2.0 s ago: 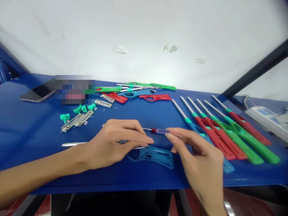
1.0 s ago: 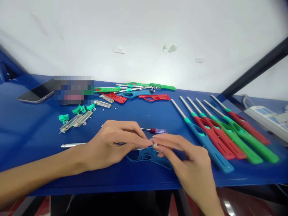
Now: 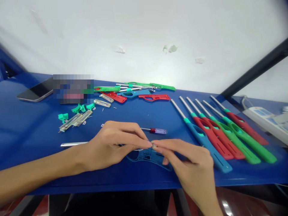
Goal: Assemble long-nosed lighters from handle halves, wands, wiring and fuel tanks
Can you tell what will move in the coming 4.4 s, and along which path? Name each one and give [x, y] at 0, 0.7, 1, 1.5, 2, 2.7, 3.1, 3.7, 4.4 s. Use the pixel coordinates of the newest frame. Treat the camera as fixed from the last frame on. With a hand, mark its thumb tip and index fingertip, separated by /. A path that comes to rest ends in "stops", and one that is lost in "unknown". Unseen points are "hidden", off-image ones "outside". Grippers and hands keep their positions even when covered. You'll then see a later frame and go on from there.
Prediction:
metal lighter wand with green collar and wired igniter: [108, 144] [108, 144] [108, 144] [108, 143] [108, 144] [107, 143] [108, 144] [108, 145] [100, 145]
left hand: [142, 139]/[155, 149] [142, 140]/[154, 152] [147, 144]/[154, 150] [148, 144]/[153, 145] [145, 142]/[156, 138] [146, 140]/[153, 140] [147, 143]/[154, 142] [128, 126]/[135, 127] [113, 146]/[121, 145]

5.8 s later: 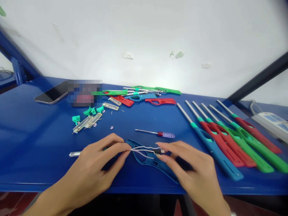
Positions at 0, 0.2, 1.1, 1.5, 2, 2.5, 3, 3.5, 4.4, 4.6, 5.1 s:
left hand: [124, 150]/[132, 151] [125, 150]/[134, 150] [125, 153]/[135, 153] [125, 153]/[134, 154] [125, 155]/[134, 155] [125, 155]/[134, 156] [125, 154]/[135, 155] [125, 153]/[134, 153] [143, 155]/[162, 157] [148, 155]/[162, 154] [151, 155]/[161, 158]
right hand: [161, 152]/[157, 147] [163, 152]/[157, 150] [160, 153]/[160, 155] [161, 154]/[161, 156] [162, 151]/[163, 157] [164, 150]/[162, 159] [165, 151]/[162, 160] [164, 152]/[162, 161] [162, 155]/[162, 159] stops

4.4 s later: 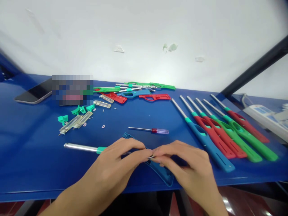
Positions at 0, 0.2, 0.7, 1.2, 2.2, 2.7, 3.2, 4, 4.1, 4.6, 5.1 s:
small white igniter cap: [156, 153] [156, 153] [156, 153] [155, 155] [156, 155] [156, 155] [156, 156] [155, 156] stops
left hand: [135, 154]/[154, 154] [140, 154]/[155, 152] [143, 154]/[154, 156] [143, 152]/[154, 155] [143, 154]/[157, 158] [145, 153]/[155, 158] [144, 155]/[153, 158] [143, 157]/[153, 160] [143, 157]/[153, 160] [144, 156]/[152, 163] [145, 157]/[153, 164]
right hand: [155, 152]/[154, 157] [156, 150]/[155, 154] [157, 151]/[156, 155] [155, 154]/[155, 158] [153, 155]/[156, 157] [153, 155]/[156, 158] [153, 156]/[156, 157] [152, 155]/[155, 158] [152, 156]/[155, 158] [152, 158]/[155, 159] [151, 158]/[155, 161]

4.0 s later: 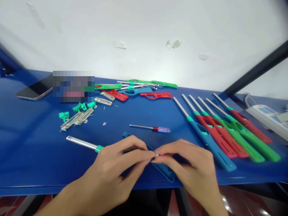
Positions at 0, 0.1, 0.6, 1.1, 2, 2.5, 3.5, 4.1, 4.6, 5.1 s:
metal lighter wand with green collar and wired igniter: [101, 149] [101, 150] [101, 150] [101, 150] [98, 152] [95, 148] [95, 147] [94, 148] [97, 147] [100, 146]
blue lighter handle half: [151, 160] [151, 160] [151, 160] [151, 160] [151, 156] [150, 156] [152, 156] [150, 155] [151, 150] [150, 147]
left hand: [144, 155]/[155, 158] [144, 155]/[155, 158] [146, 154]/[154, 161] [146, 155]/[154, 162] [143, 148]/[151, 154] [138, 144]/[148, 150] [138, 144]/[146, 142] [139, 146]/[146, 144] [142, 147]/[147, 147] [148, 151]/[151, 156]
right hand: [154, 154]/[157, 156] [154, 154]/[157, 156] [153, 156]/[157, 157] [153, 157]/[157, 159] [157, 170]/[161, 174] unknown

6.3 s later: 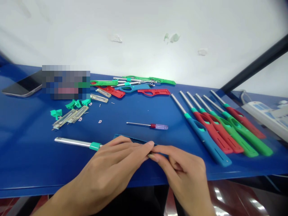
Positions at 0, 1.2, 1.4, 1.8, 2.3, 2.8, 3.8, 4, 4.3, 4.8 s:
blue lighter handle half: [142, 142] [142, 143] [142, 144] [142, 143] [143, 143] [142, 143] [143, 145] [143, 144] [146, 148] [147, 146]
left hand: [136, 158]/[162, 155] [137, 160]/[170, 150] [138, 160]/[171, 147] [139, 160]/[161, 147] [140, 158]/[157, 157] [141, 154]/[151, 158] [142, 154]/[151, 162] [143, 154]/[152, 161] [143, 154]/[151, 159] [143, 153]/[153, 158]
right hand: [153, 150]/[150, 152] [158, 154]/[151, 154] [155, 155]/[150, 154] [156, 155]/[149, 154] [156, 153]/[150, 153] [157, 152]/[149, 156] [157, 154]/[149, 155] [157, 155]/[148, 154] [176, 142]/[165, 135] [177, 135]/[175, 129]

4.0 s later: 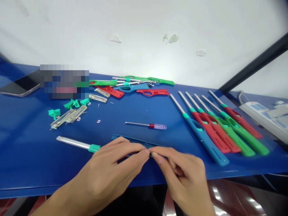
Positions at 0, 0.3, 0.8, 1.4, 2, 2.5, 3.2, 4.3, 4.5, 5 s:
small white igniter cap: hidden hidden hidden [167, 144] hidden hidden hidden [156, 156] stops
left hand: [141, 153]/[150, 161] [141, 153]/[149, 159] [142, 153]/[151, 158] [143, 154]/[150, 158] [140, 153]/[149, 158] [139, 153]/[149, 158] [135, 152]/[148, 160] [133, 153]/[150, 161] [135, 156]/[150, 161] [133, 154]/[149, 160]
right hand: [155, 155]/[146, 154] [174, 142]/[164, 135] [175, 135]/[173, 129] [162, 147]/[161, 139] [163, 148]/[162, 153] [165, 149]/[163, 153] [156, 157]/[161, 161] [155, 156]/[154, 157] [157, 156]/[154, 157] [156, 157]/[157, 159]

